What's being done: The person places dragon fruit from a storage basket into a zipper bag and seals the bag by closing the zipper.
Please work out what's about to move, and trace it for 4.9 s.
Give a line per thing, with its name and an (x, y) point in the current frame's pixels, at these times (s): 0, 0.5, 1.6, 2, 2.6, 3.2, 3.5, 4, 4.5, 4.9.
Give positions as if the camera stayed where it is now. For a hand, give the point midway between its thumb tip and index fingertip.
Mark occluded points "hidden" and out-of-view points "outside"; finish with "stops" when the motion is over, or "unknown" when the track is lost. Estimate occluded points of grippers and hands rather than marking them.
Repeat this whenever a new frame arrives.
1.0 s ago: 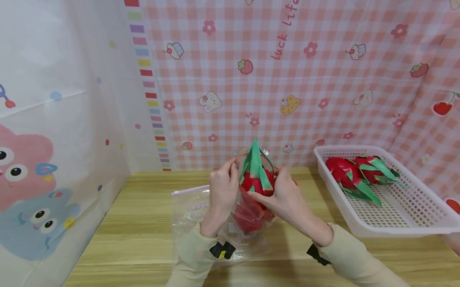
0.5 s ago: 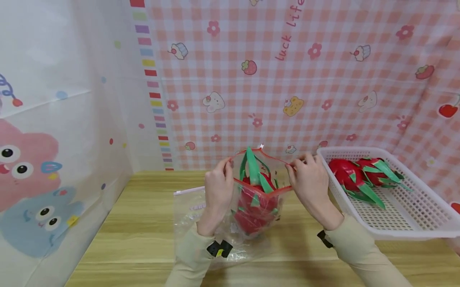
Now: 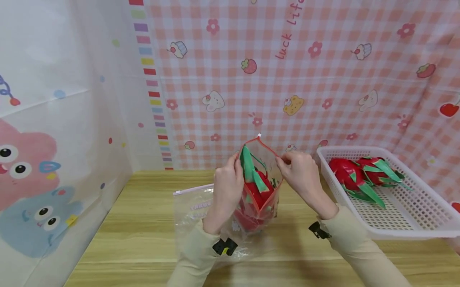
clear cartoon bag with red zipper: (258, 187) (258, 188) (263, 187) (261, 187) (259, 190) (252, 180) (249, 186) (250, 189) (258, 190) (242, 185)
toy dragon fruit: (256, 187) (256, 187) (262, 184) (262, 182) (261, 184) (251, 179) (244, 184) (245, 184) (257, 189) (235, 188)
toy dragon fruit: (251, 217) (251, 220) (262, 217) (262, 213) (258, 213) (244, 206) (240, 208) (240, 208) (252, 210) (260, 213)
left hand: (239, 157) (238, 156) (252, 190) (252, 194) (246, 191) (216, 157) (212, 159) (209, 159) (249, 155) (289, 161)
right hand: (275, 160) (274, 160) (276, 161) (275, 155) (264, 144) (292, 144) (290, 156) (294, 160) (290, 160) (289, 163)

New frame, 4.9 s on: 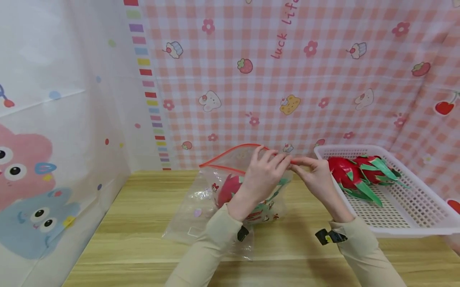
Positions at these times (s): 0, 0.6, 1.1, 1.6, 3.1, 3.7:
clear cartoon bag with red zipper: (239, 185) (236, 185) (256, 197) (252, 193) (247, 190) (250, 188)
toy dragon fruit: (231, 188) (231, 187) (229, 186) (251, 187) (241, 182) (244, 180)
toy dragon fruit: (257, 212) (256, 212) (249, 212) (243, 210) (235, 205) (238, 204)
left hand: (285, 161) (280, 159) (270, 157) (258, 159) (214, 154) (221, 167)

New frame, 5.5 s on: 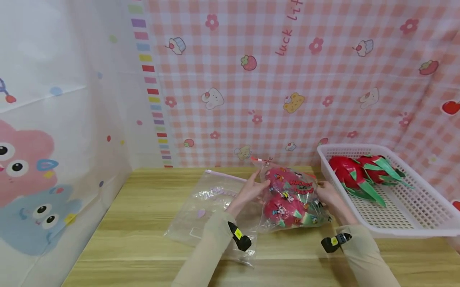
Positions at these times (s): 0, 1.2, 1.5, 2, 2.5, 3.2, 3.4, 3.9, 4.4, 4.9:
clear bag with pink zipper: (212, 213) (223, 216) (226, 216) (216, 215) (211, 217) (209, 214) (208, 210) (207, 195) (214, 185) (223, 181)
left hand: (262, 173) (192, 187) (190, 197) (176, 198) (171, 199) (168, 195) (168, 193) (166, 184) (171, 173) (178, 167)
right hand: (308, 182) (278, 180) (260, 184) (245, 193) (243, 206) (241, 196) (241, 193) (243, 181) (252, 172) (260, 170)

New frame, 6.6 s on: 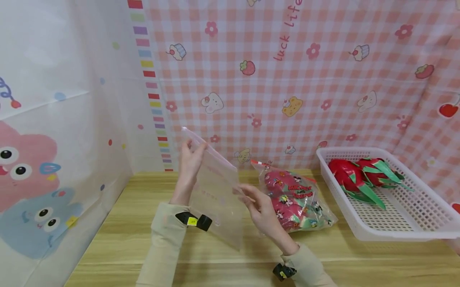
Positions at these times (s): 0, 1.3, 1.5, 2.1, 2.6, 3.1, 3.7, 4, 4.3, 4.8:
clear bag with pink zipper: (214, 190) (227, 202) (227, 197) (229, 197) (229, 198) (230, 193) stops
left hand: (198, 141) (227, 165) (210, 162) (221, 169) (222, 167) (211, 166) (218, 166) (220, 165) (221, 162) (225, 162)
right hand: (237, 190) (239, 169) (252, 169) (249, 169) (246, 170) (260, 168) (256, 169) (258, 168) (257, 169) (272, 158)

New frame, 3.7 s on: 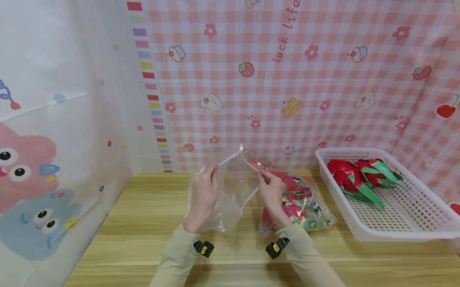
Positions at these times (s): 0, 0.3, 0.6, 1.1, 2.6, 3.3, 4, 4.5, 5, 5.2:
toy dragon fruit: (346, 176) (346, 176) (346, 176) (346, 176) (346, 178) (350, 171) (346, 156) (328, 146) (290, 151) (276, 156)
right hand: (255, 170) (258, 169) (256, 169) (271, 159) (339, 172) (340, 163) (337, 147) (321, 139) (285, 144) (272, 148)

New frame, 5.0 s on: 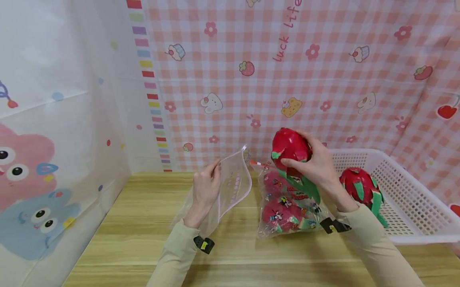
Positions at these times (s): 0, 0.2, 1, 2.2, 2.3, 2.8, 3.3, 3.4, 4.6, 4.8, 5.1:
clear bag with pink zipper: (222, 193) (223, 193) (218, 203) (207, 200) (207, 200) (208, 196) (207, 199) (208, 199) (202, 199) (199, 202) (197, 202)
toy dragon fruit: (291, 151) (277, 157) (248, 177) (248, 184) (247, 184) (244, 182) (243, 184) (243, 184) (237, 187) stops
left hand: (219, 162) (221, 162) (221, 160) (228, 166) (228, 166) (227, 168) (226, 169) (226, 170) (220, 167) stops
right hand: (286, 144) (273, 148) (246, 166) (243, 168) (243, 169) (238, 169) (236, 171) stops

